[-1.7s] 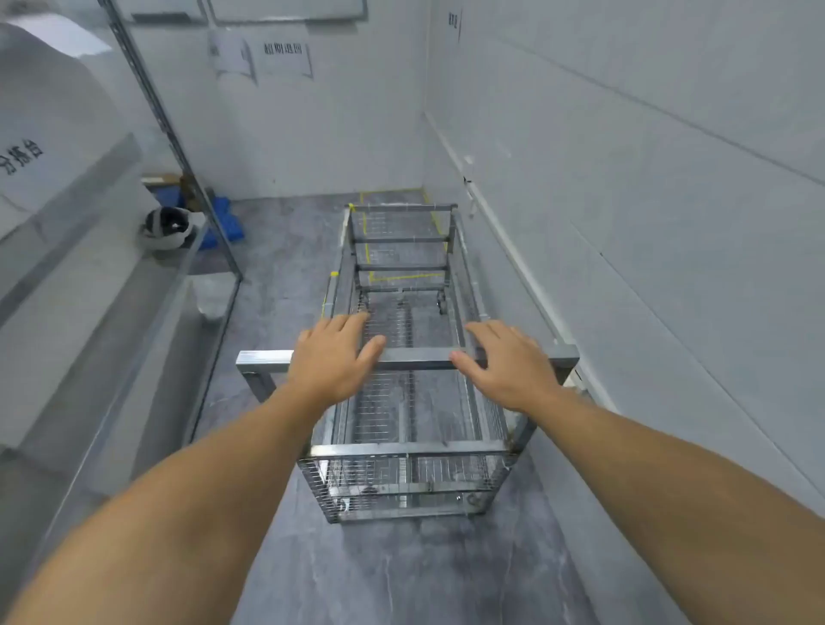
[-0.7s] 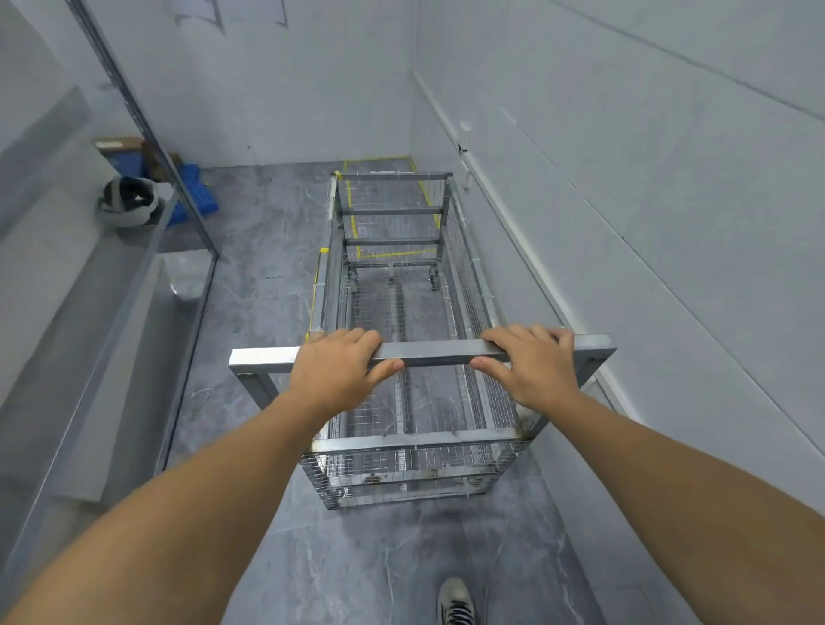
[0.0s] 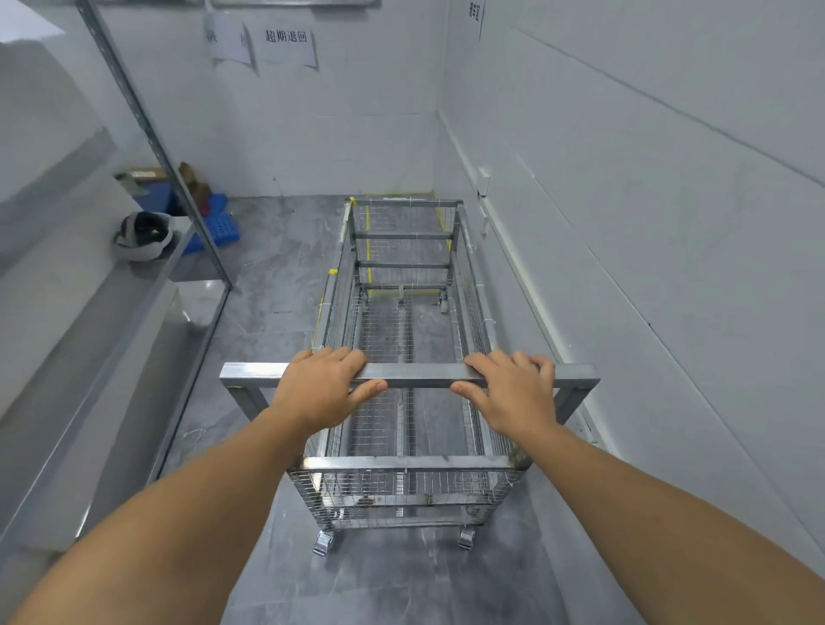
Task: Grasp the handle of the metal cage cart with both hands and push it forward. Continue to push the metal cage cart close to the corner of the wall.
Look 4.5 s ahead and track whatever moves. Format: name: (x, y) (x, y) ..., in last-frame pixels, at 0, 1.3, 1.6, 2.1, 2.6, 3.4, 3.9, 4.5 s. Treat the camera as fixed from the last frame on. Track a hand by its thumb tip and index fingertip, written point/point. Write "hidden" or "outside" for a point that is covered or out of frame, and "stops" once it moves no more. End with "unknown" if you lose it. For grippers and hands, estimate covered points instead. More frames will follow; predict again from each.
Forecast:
metal wire cage cart: (404, 358) (396, 190) (405, 167) (401, 138) (400, 118) (412, 104) (408, 99) (408, 97)
left hand: (383, 379)/(356, 377) (378, 199)/(362, 206) (390, 174)/(374, 183) (391, 146)/(377, 152) (393, 125)/(380, 132) (405, 108)/(392, 116) (402, 103)/(390, 110) (402, 101)/(390, 109)
right hand: (452, 378)/(467, 369) (418, 199)/(426, 203) (427, 177)/(435, 182) (424, 147)/(431, 151) (422, 127)/(428, 132) (430, 111)/(435, 115) (427, 106)/(432, 111) (426, 104)/(432, 108)

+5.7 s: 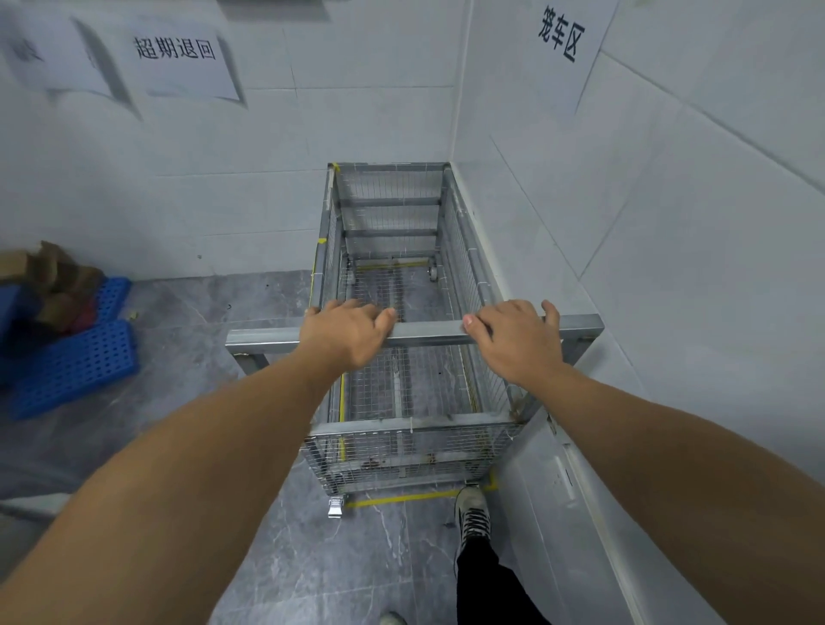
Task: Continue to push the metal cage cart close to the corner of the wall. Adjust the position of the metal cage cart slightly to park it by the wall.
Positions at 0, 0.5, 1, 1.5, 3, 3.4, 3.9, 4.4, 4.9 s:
metal wire cage cart: (400, 321) (400, 323) (387, 332) (403, 325) (413, 319) (409, 321) (405, 317) (402, 318) (410, 316)
left hand: (388, 307)/(371, 323) (396, 321)/(379, 319) (397, 324)/(378, 326) (402, 325)/(380, 321) (398, 332)/(376, 328) (397, 340)/(364, 336) stops
right hand: (471, 314)/(477, 334) (469, 325)/(478, 324) (467, 330)/(480, 324) (468, 330)/(484, 332) (464, 331)/(478, 325) (463, 330)/(478, 324) (463, 329)/(479, 326) (463, 330)/(480, 323) (472, 336)/(485, 324)

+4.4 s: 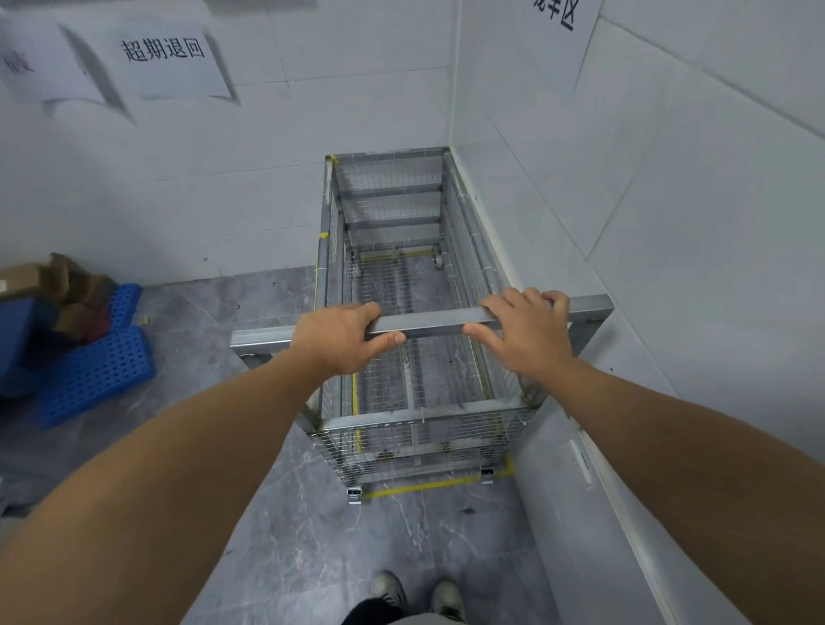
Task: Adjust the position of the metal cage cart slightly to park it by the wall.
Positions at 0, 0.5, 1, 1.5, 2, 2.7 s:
metal wire cage cart: (406, 311) (414, 308) (448, 299) (457, 296) (457, 293) (445, 290)
left hand: (404, 333)/(372, 327) (408, 334)/(373, 331) (445, 321)/(410, 318) (447, 318)/(409, 319) (448, 316)/(409, 316) (395, 314)/(366, 312)
right hand: (469, 320)/(486, 311) (478, 326)/(491, 312) (513, 312)/(519, 299) (531, 306)/(553, 299) (542, 302)/(561, 296) (525, 298)/(537, 289)

